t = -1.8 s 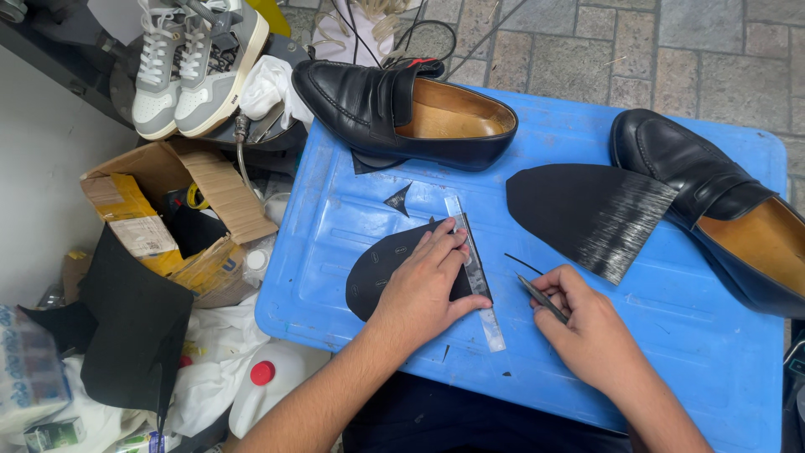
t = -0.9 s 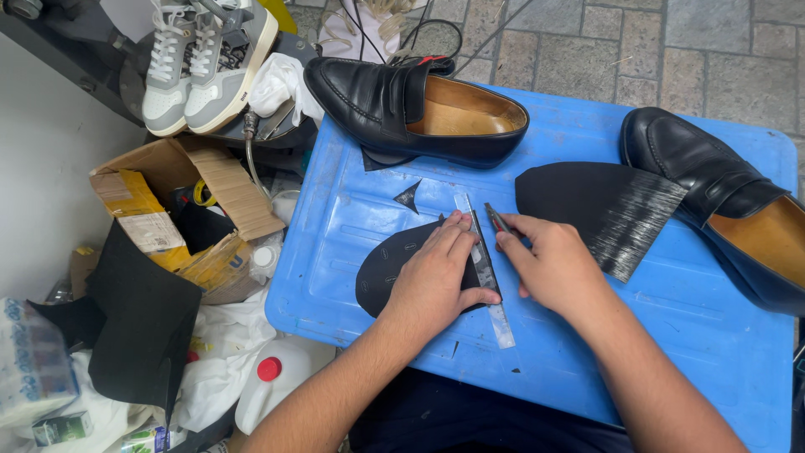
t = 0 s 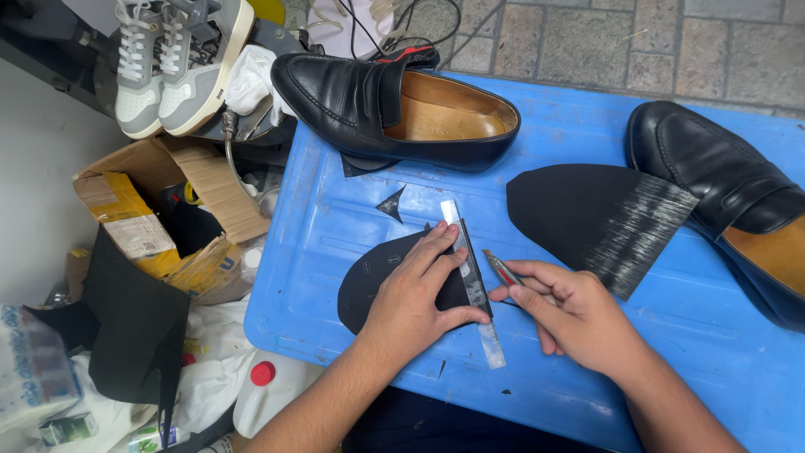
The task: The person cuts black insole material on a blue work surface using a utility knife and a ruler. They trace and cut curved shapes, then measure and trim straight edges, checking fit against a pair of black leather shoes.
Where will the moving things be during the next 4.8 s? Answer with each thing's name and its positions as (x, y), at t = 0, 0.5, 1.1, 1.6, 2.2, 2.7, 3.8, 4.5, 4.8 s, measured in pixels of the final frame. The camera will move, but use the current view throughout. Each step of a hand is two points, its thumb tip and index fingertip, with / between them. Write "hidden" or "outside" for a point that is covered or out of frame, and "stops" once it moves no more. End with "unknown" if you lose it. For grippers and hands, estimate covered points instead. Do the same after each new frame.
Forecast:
metal utility knife: (509, 277) (509, 278) (509, 278) (510, 278) (509, 278) (535, 290) (472, 250) (466, 243) (467, 242)
right hand: (514, 292)/(498, 265) (515, 292)/(498, 267) (517, 293)/(500, 268) (517, 293)/(501, 267) (514, 295)/(501, 267) (521, 310)/(521, 265) (471, 253)/(470, 236) (467, 251)/(473, 249) (468, 256)/(477, 253)

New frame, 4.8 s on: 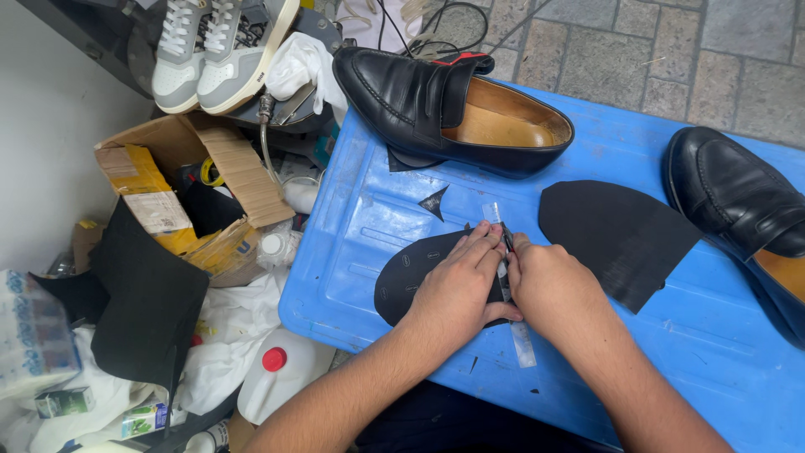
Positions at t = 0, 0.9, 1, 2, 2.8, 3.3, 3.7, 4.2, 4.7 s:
metal utility knife: (509, 242) (513, 263) (513, 264) (517, 292) (523, 316) (525, 326) (524, 333) (524, 340) (539, 354)
right hand: (511, 254)/(516, 253) (514, 280)/(519, 271) (515, 282)/(520, 272) (520, 311)/(528, 298) (527, 337)/(528, 307) (530, 350)/(531, 319) (531, 360)/(536, 327) (532, 372)/(538, 336) (538, 380)/(541, 341)

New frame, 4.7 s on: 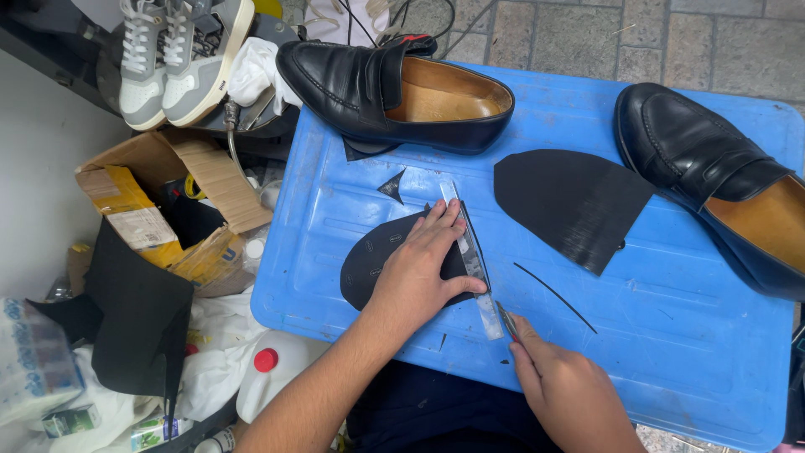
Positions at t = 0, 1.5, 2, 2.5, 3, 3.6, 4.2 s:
metal utility knife: (509, 326) (493, 284) (495, 304) (497, 316) (514, 323) (562, 299) hidden
steel ruler: (470, 260) (470, 257) (470, 257) (471, 260) (456, 245) (435, 215) (349, 222)
left hand: (487, 294)/(460, 222) (486, 289)/(461, 221) (486, 287)/(461, 223) (485, 288)/(460, 224) (466, 274)/(457, 213) (425, 241)/(426, 200) (352, 230)/(339, 209)
right hand: (509, 351)/(511, 313) (492, 299)/(491, 270) (500, 327)/(498, 293) (501, 347)/(503, 308) (514, 345)/(513, 304) (558, 311)/(567, 286) (531, 299)/(522, 266)

